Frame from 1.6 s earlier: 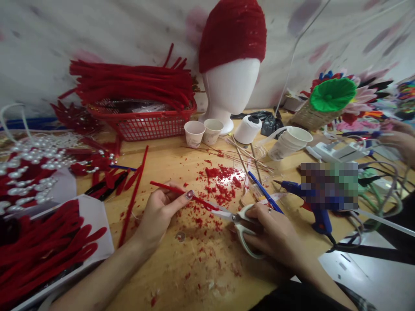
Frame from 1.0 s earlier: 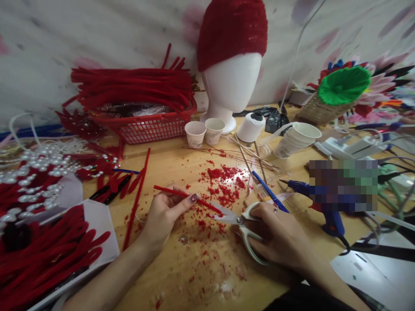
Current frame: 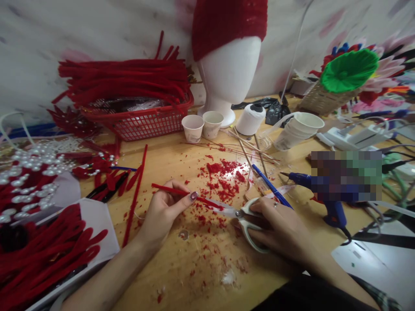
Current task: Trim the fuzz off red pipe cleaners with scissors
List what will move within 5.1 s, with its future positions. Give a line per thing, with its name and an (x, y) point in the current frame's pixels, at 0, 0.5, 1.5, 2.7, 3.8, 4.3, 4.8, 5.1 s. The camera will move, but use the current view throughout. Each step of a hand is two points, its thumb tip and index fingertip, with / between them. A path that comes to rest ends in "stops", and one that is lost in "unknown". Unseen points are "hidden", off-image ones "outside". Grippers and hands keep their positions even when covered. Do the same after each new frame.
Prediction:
scissors with pale handles: (239, 214) (238, 213) (264, 210) (242, 210) (234, 211) (235, 212) (235, 212) (240, 214)
partly trimmed red pipe cleaner: (197, 198) (196, 198) (186, 197) (194, 198) (194, 195) stops
left hand: (196, 193)/(188, 195) (195, 193)/(188, 195) (184, 198)/(175, 190) (193, 195)/(182, 185) (193, 193)/(180, 185) stops
right hand: (248, 220)/(253, 219) (248, 219)/(255, 221) (287, 193)/(279, 231) (249, 221)/(252, 211) (242, 220)/(242, 212) (242, 221)/(246, 216) (241, 220)/(249, 216) (247, 224)/(251, 217)

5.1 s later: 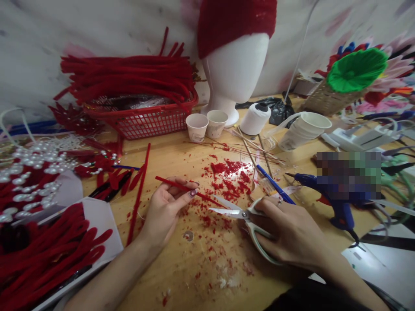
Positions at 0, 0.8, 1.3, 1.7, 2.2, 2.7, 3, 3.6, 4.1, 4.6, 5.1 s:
scissors with pale handles: (246, 215) (244, 215) (245, 215) (245, 215) (250, 215) (242, 214) (241, 214) (241, 213) (278, 205) (281, 198) (257, 209)
right hand: (253, 225)/(257, 219) (250, 224)/(256, 218) (251, 224)/(259, 222) (251, 225)/(260, 224) (257, 227)/(264, 222) (248, 225)/(257, 220) (246, 224)/(256, 220) (249, 222)/(256, 221) (284, 209)/(272, 229) (293, 188)/(272, 224) (262, 228)/(271, 218)

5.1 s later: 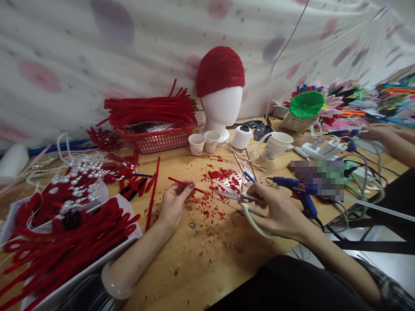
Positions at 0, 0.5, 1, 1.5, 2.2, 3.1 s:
scissors with pale handles: (241, 198) (230, 201) (228, 203) (229, 205) (230, 207) (248, 194)
right hand: (245, 210)/(251, 203) (236, 207)/(238, 201) (233, 210)/(237, 204) (236, 211)/(240, 207) (238, 213)/(242, 209) (248, 198)/(251, 211)

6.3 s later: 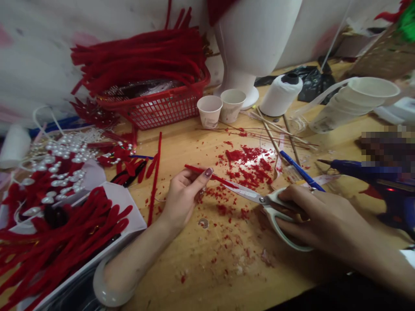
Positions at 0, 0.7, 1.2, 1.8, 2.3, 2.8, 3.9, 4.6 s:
scissors with pale handles: (264, 200) (313, 205) (284, 190) (279, 206) (269, 202) (260, 201) (260, 200) (264, 203)
partly trimmed red pipe cleaner: (213, 177) (208, 172) (211, 181) (215, 181) (218, 185) (220, 185) (219, 182) (218, 181)
left hand: (214, 172)/(209, 171) (209, 170)/(203, 167) (210, 175)/(202, 163) (212, 175)/(202, 159) (214, 181)/(208, 165) (216, 182)/(211, 166) (214, 176)/(212, 166) (209, 174)/(208, 165)
right hand: (272, 214)/(283, 209) (309, 208)/(308, 217) (318, 178)/(308, 217) (285, 221)/(296, 216) (278, 216)/(287, 210) (270, 213)/(276, 206) (268, 212)/(279, 208) (274, 214)/(285, 212)

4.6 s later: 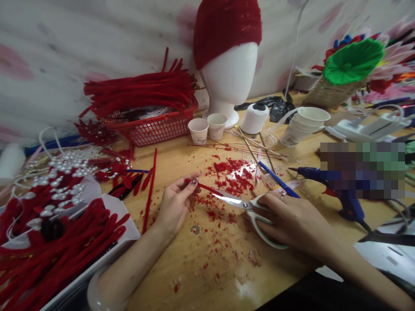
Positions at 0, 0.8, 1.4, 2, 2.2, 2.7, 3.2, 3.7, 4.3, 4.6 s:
scissors with pale handles: (247, 206) (248, 206) (248, 207) (248, 208) (249, 208) (250, 208) (255, 176) (241, 185) (252, 215) (253, 209)
partly trimmed red pipe cleaner: (206, 187) (206, 186) (211, 191) (213, 193) (213, 193) (211, 192) (201, 190) (206, 194) (206, 194) (208, 190)
left hand: (199, 182)/(198, 174) (200, 182)/(199, 174) (204, 185)/(202, 178) (206, 186)/(205, 179) (207, 186)/(206, 179) (206, 187)/(205, 179) (195, 182)/(200, 176) (199, 185)/(193, 180) stops
right hand: (255, 215)/(264, 212) (257, 215)/(264, 214) (256, 215)/(264, 214) (256, 216)/(264, 213) (258, 216)/(266, 215) (257, 216)/(267, 217) (261, 170)/(255, 200) (253, 177)/(255, 205) (259, 231)/(265, 224) (260, 225)/(266, 217)

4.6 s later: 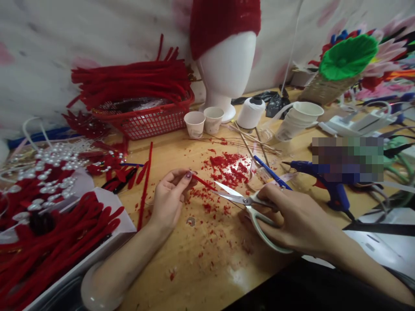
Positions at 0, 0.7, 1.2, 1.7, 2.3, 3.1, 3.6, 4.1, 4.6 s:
scissors with pale handles: (248, 201) (240, 199) (239, 199) (239, 199) (259, 179) hidden hidden hidden (219, 237)
right hand: (254, 216)/(260, 208) (247, 210)/(255, 203) (247, 210)/(256, 206) (248, 210)/(256, 208) (277, 168)/(261, 201) unknown

